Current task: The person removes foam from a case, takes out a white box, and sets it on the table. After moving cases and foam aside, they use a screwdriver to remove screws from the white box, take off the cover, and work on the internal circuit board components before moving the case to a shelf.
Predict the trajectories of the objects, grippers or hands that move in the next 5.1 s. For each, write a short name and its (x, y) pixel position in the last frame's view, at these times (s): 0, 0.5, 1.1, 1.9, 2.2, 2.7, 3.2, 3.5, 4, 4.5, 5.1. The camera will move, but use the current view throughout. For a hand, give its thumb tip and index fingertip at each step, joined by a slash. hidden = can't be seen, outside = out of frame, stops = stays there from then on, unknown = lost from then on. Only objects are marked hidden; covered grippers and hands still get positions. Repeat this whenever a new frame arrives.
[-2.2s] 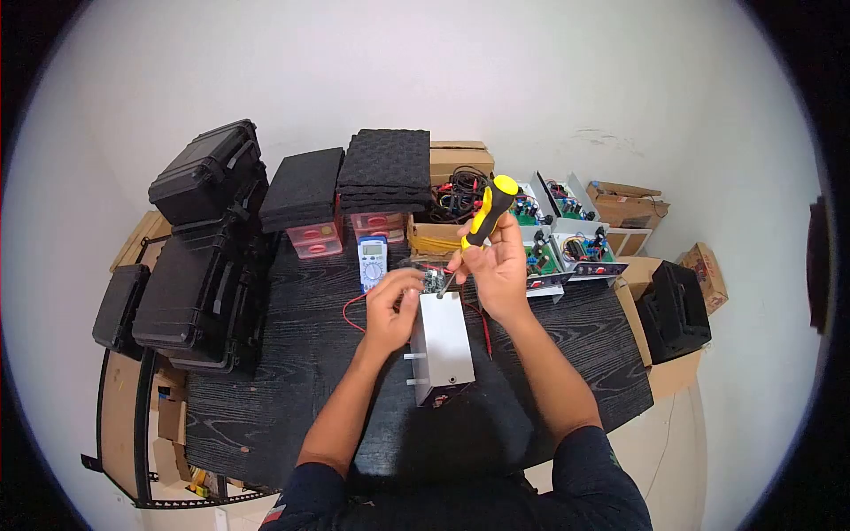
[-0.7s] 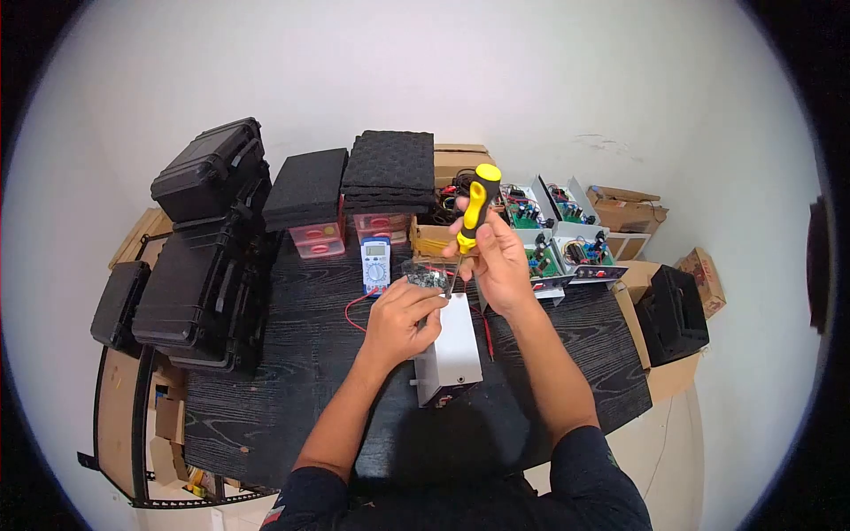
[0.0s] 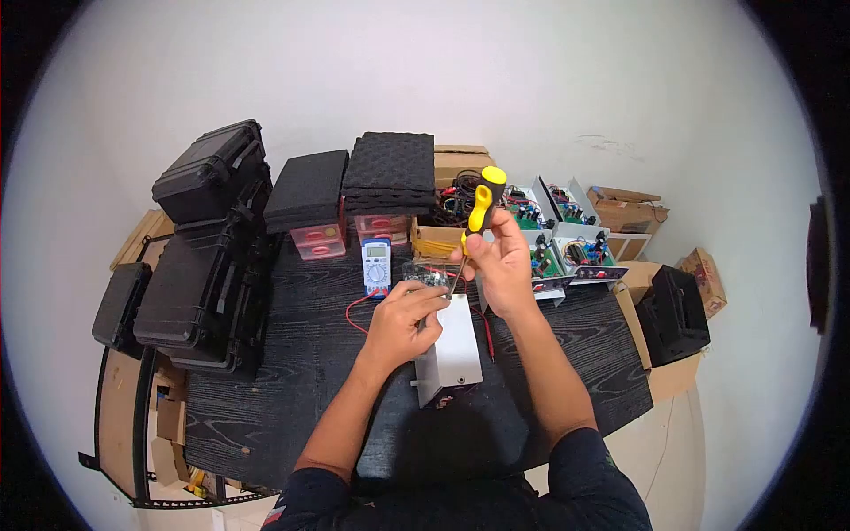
yellow and black screwdriver: (475, 222) (476, 218) (473, 219) (477, 218) (483, 221) (475, 221) (477, 218) (504, 219) (516, 310) (527, 341) (526, 340)
white metal box: (448, 349) (448, 349) (448, 349) (448, 349) (448, 349) (448, 349) (448, 349) (448, 349) (448, 349) (450, 346) (429, 381)
left hand: (431, 315)/(444, 303) (434, 315)/(447, 302) (433, 315)/(448, 302) (435, 316)/(451, 300) (435, 317)/(452, 299) (438, 318)/(453, 299) (438, 317)/(451, 300) (439, 316)/(452, 295) (421, 291)/(421, 285) (435, 406)/(424, 318) (426, 419)/(440, 340)
right hand: (477, 233)/(472, 217) (483, 223)/(476, 206) (473, 227)/(470, 214) (484, 223)/(469, 210) (487, 223)/(470, 210) (487, 224)/(467, 213) (479, 225)/(467, 204) (506, 228)/(500, 209) (514, 320)/(518, 309) (525, 348)/(531, 337) (483, 356)/(485, 330)

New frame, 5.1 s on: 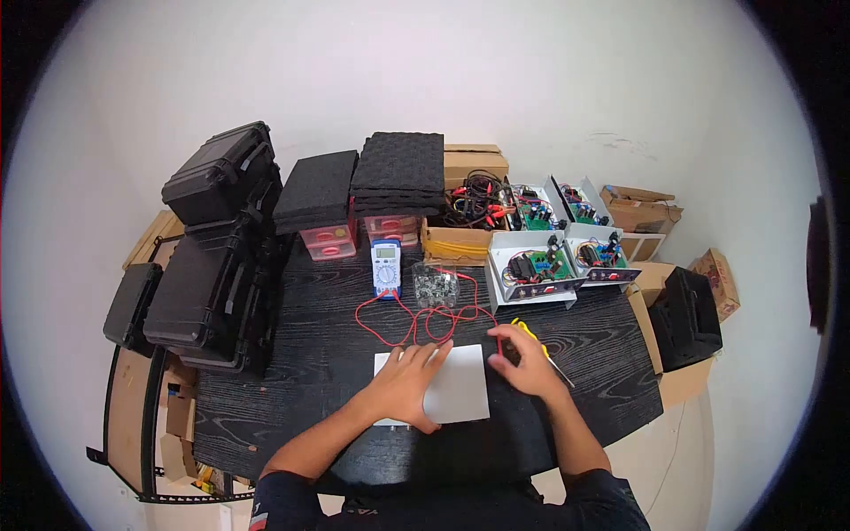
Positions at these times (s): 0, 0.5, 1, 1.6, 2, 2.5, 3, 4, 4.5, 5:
yellow and black screwdriver: (537, 344) (537, 344) (537, 344) (537, 344) (537, 344) (537, 344) (537, 344) (527, 337) (550, 306) (509, 323)
white metal box: (433, 385) (427, 384) (423, 381) (428, 358) (433, 352) (429, 354) (440, 360) (435, 343) stops
small black screw: hidden hidden hidden (429, 395) (437, 386) (437, 392) (449, 398) (443, 374) stops
left hand: (431, 423)/(447, 343) (429, 419)/(445, 339) (414, 384)/(427, 345) (431, 404)/(460, 371) (441, 392)/(462, 362) (431, 359)/(442, 302) (367, 323)/(421, 284) (456, 390)/(473, 360) stops
right hand: (491, 360)/(493, 333) (441, 429)/(423, 363) (432, 421)/(405, 353) (441, 415)/(453, 318) (441, 409)/(451, 313) (490, 371)/(498, 310) (449, 414)/(457, 317) (523, 331)/(537, 310) (561, 305)/(547, 289) (521, 333)/(505, 298)

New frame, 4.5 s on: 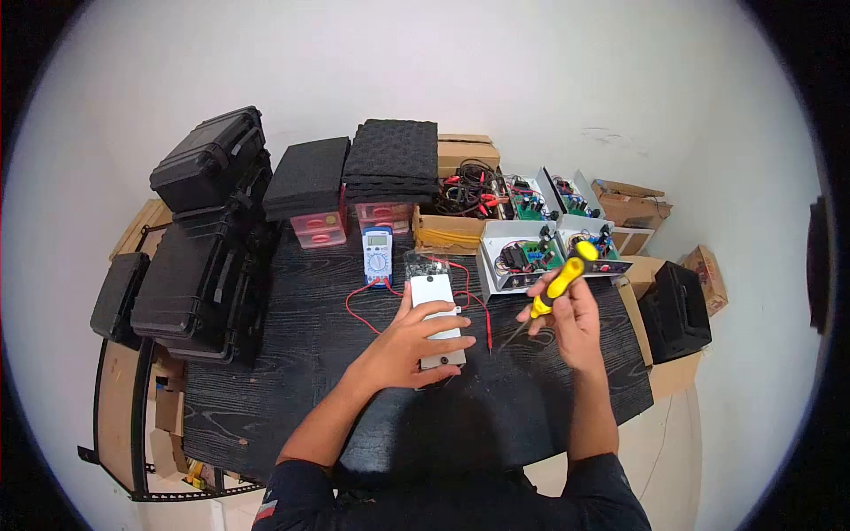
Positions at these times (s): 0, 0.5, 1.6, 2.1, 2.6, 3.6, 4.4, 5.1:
yellow and black screwdriver: (550, 293) (514, 309) (499, 306) (486, 309) (484, 306) (495, 309) (483, 300) (488, 303)
left hand: (450, 374)/(472, 346) (452, 373)/(468, 346) (451, 372)/(436, 367) (450, 372)/(435, 368) (451, 373)/(437, 368) (451, 371)/(441, 367) (452, 377)/(447, 368) (451, 376)/(450, 366)
right hand: (560, 293)/(545, 277) (524, 320)/(506, 285) (491, 330)/(484, 287) (490, 318)/(475, 286) (495, 324)/(477, 278) (488, 322)/(480, 291) (500, 306)/(469, 277) (495, 310)/(469, 298)

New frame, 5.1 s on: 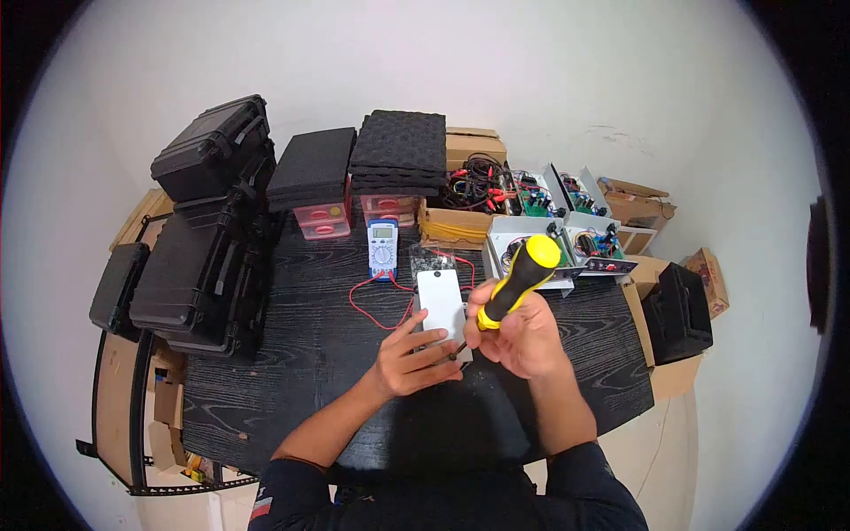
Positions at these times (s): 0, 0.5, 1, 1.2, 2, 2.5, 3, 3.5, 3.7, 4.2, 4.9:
yellow and black screwdriver: (502, 301) (504, 298) (508, 295) (512, 306) (514, 297) (479, 214) (466, 209) (448, 210) (461, 207) (464, 199) (455, 189)
left hand: (457, 373)/(457, 364) (456, 371)/(457, 361) (455, 371)/(456, 362) (456, 368)/(457, 361) (455, 368)/(459, 360) (401, 307)/(411, 283) (401, 255)/(422, 257) (429, 287)/(432, 280) stops
right hand: (507, 309)/(480, 296) (515, 307)/(484, 290) (520, 306)/(483, 277) (521, 314)/(492, 281) (522, 310)/(491, 268) (485, 218)/(476, 186) (463, 218)/(462, 190) (457, 213)/(454, 190) (446, 222)/(456, 192) (459, 202)/(454, 187) (462, 186)/(451, 175)

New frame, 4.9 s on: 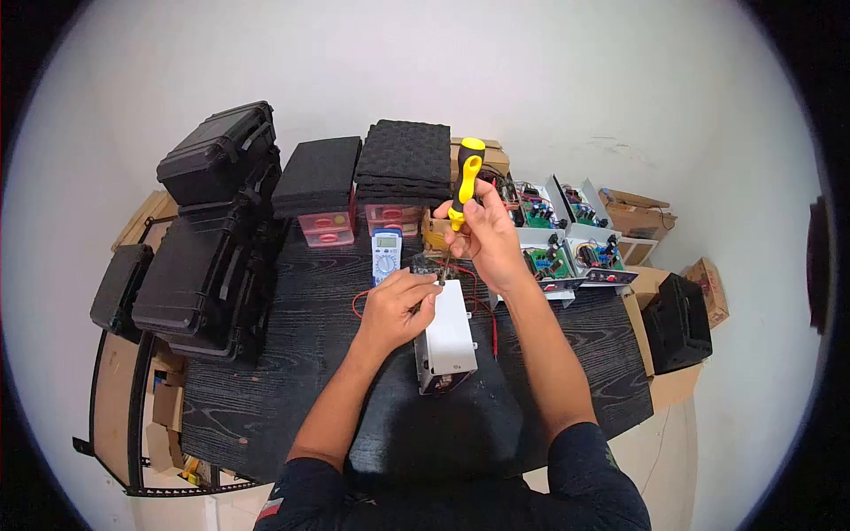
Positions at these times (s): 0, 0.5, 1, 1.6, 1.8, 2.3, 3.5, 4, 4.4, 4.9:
yellow and black screwdriver: (461, 200) (459, 201) (459, 205) (451, 203) (457, 196) (457, 194) (457, 200) (459, 199) (467, 202) (480, 204)
right hand: (468, 198)/(457, 187) (460, 205)/(453, 195) (454, 214)/(448, 199) (451, 205)/(441, 198) (472, 191)/(451, 187) (467, 191)/(456, 184) (455, 203)/(441, 195) (462, 202)/(451, 197) (466, 204)/(455, 194) (491, 203)/(473, 179)

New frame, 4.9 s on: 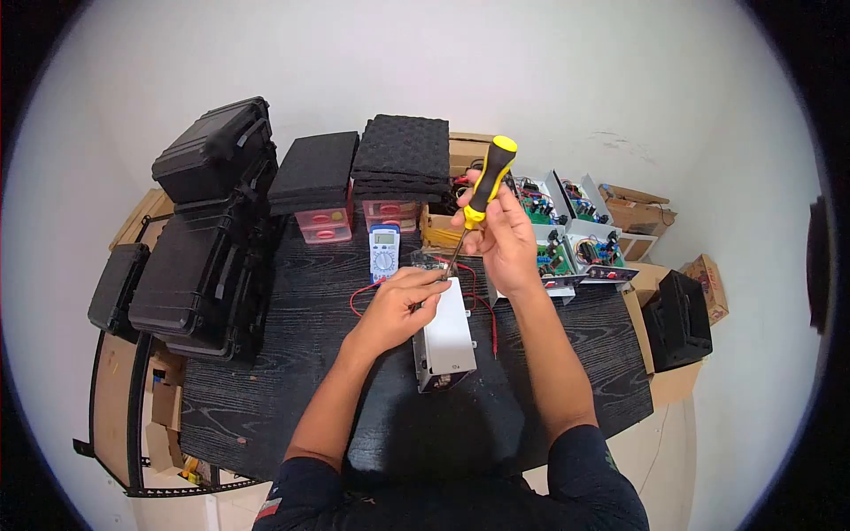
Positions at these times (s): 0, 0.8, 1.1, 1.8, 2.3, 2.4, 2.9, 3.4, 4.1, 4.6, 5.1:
yellow and black screwdriver: (479, 200) (525, 323) (533, 344) stops
white metal box: (445, 332) (445, 332) (446, 332) (398, 344) (421, 381) stops
left hand: (436, 299)/(447, 283) (439, 297)/(433, 250) (464, 340)/(452, 274) (385, 326)/(384, 277) (360, 353)/(377, 326) (359, 353)/(377, 325) (383, 415)/(371, 334) (383, 427)/(373, 348) (367, 408)/(354, 342) (379, 395)/(368, 346) (378, 386)/(369, 348)
right hand: (491, 199)/(473, 175) (521, 328)/(527, 316) (526, 348)/(536, 336) (419, 396)/(417, 308) (428, 419)/(407, 358) (426, 419)/(407, 358) (375, 407)/(383, 344) (378, 394)/(380, 341) (398, 375)/(395, 333) (483, 406)/(471, 357) (481, 408)/(469, 379)

